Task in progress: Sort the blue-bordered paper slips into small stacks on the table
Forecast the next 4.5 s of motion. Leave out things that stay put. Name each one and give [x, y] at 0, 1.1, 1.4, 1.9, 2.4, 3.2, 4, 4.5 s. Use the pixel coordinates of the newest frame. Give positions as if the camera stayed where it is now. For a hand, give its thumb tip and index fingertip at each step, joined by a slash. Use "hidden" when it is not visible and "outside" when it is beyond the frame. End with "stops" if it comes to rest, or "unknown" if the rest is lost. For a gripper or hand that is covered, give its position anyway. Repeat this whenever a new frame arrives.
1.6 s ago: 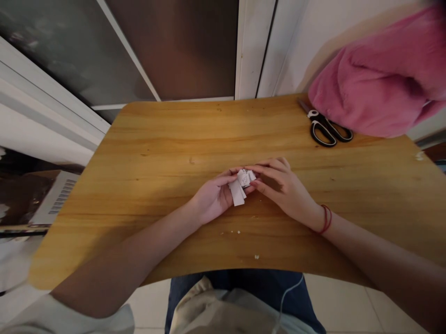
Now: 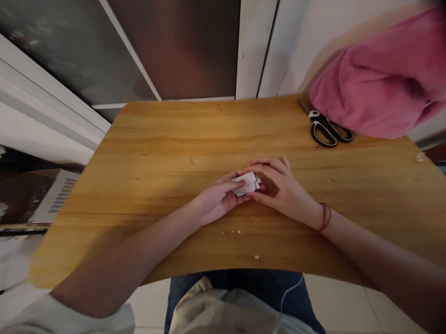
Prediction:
left hand: [247, 182]/[252, 173] [243, 179]/[248, 172] [239, 171]/[250, 175] [243, 180]/[250, 171] [238, 170]/[248, 171] [243, 178]/[250, 171] stops
right hand: [248, 193]/[244, 171] [266, 170]/[263, 160] [251, 185]/[250, 175] [255, 182]/[253, 172] [260, 176]/[258, 161] [254, 185]/[252, 174] [259, 178]/[259, 168] [250, 189]/[246, 172]

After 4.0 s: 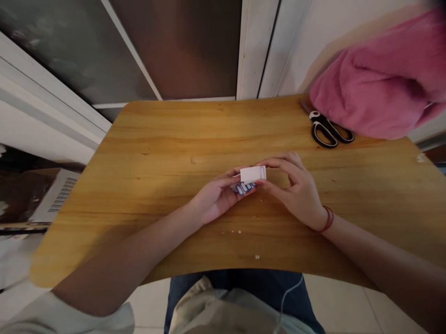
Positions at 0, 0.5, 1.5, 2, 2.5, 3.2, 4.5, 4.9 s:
stack of blue-bordered paper slips: [246, 184] [246, 184] [247, 192] [242, 178] [243, 172] [238, 174] [242, 171] [245, 168]
left hand: [243, 178]/[249, 167] [245, 178]/[255, 170] [252, 186]/[259, 179] [245, 183]/[238, 172] [241, 177]/[243, 171] [244, 177]/[241, 173] [237, 175]/[237, 171] [235, 175]/[237, 163]
right hand: [259, 179]/[259, 168] [250, 189]/[246, 172] [249, 186]/[243, 179] [248, 184]/[245, 174] [246, 177]/[247, 175] [242, 167]/[245, 174] [244, 175]/[245, 173] [245, 176]/[246, 169]

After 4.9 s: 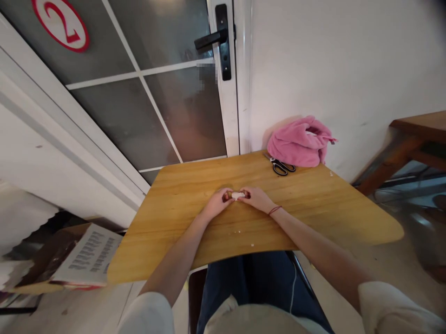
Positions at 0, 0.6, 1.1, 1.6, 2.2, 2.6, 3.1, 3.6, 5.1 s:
right hand: [239, 199]/[239, 196] [240, 196]/[240, 197] [241, 195]/[243, 194] [241, 194]/[245, 192] [240, 195]/[240, 193] [238, 195]/[237, 193] [237, 196]/[237, 198] [235, 195]/[244, 203] [236, 194]/[244, 203]

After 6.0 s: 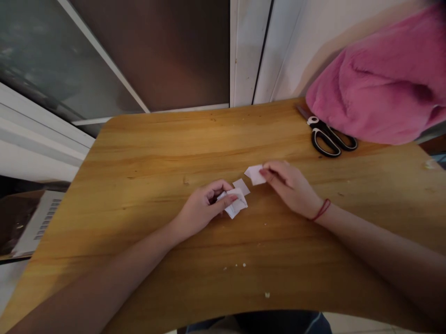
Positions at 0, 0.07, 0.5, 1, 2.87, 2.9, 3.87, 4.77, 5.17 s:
small paper slip: [257, 174] [265, 164] [267, 167] [267, 167] hidden hidden hidden hidden hidden
right hand: [260, 171]/[268, 182] [266, 162]/[276, 173] [251, 191]/[260, 197] [279, 159]/[284, 172] unknown

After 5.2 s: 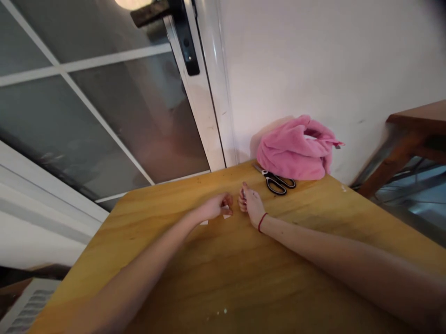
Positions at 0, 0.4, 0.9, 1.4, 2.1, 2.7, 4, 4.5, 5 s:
small paper slip: [226, 215] [226, 215] [226, 215] [215, 206] [214, 203] [214, 203] hidden hidden hidden
small paper slip: [204, 223] [204, 223] [204, 223] [204, 223] [205, 219] [209, 205] hidden hidden hidden
left hand: [231, 212]/[230, 207] [218, 193]/[214, 196] [210, 201]/[212, 197] [214, 202]/[212, 202] [207, 219]/[207, 210] [205, 203]/[208, 205] [216, 199]/[214, 201] [214, 201]/[213, 201] [227, 214]/[223, 215]
right hand: [241, 180]/[244, 197] [240, 180]/[244, 198] [237, 181]/[242, 199] [234, 184]/[240, 202] [232, 186]/[239, 203] [232, 186]/[239, 203] [225, 197]/[222, 218] [229, 194]/[223, 212] [223, 199]/[224, 219]

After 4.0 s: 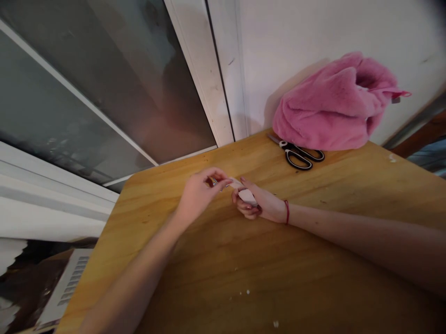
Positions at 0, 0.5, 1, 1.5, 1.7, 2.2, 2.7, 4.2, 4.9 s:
stack of blue-bordered paper slips: [247, 197] [248, 193] [247, 202] [245, 197] [236, 193] [215, 172] [224, 178] [223, 179] [218, 182]
left hand: [229, 179]/[226, 182] [225, 181]/[225, 181] [243, 195]/[238, 196] [231, 190]/[233, 185] [217, 179]/[220, 173] [215, 172]/[212, 178] [204, 175]/[199, 186] [218, 180]/[214, 169] [227, 183]/[216, 163]
right hand: [238, 176]/[237, 201] [243, 172]/[238, 193] [237, 179]/[239, 201] [235, 189]/[235, 195] [233, 189]/[241, 194] [208, 168]/[218, 171] [224, 167]/[232, 174] [226, 162]/[227, 154] [227, 159]/[222, 153]

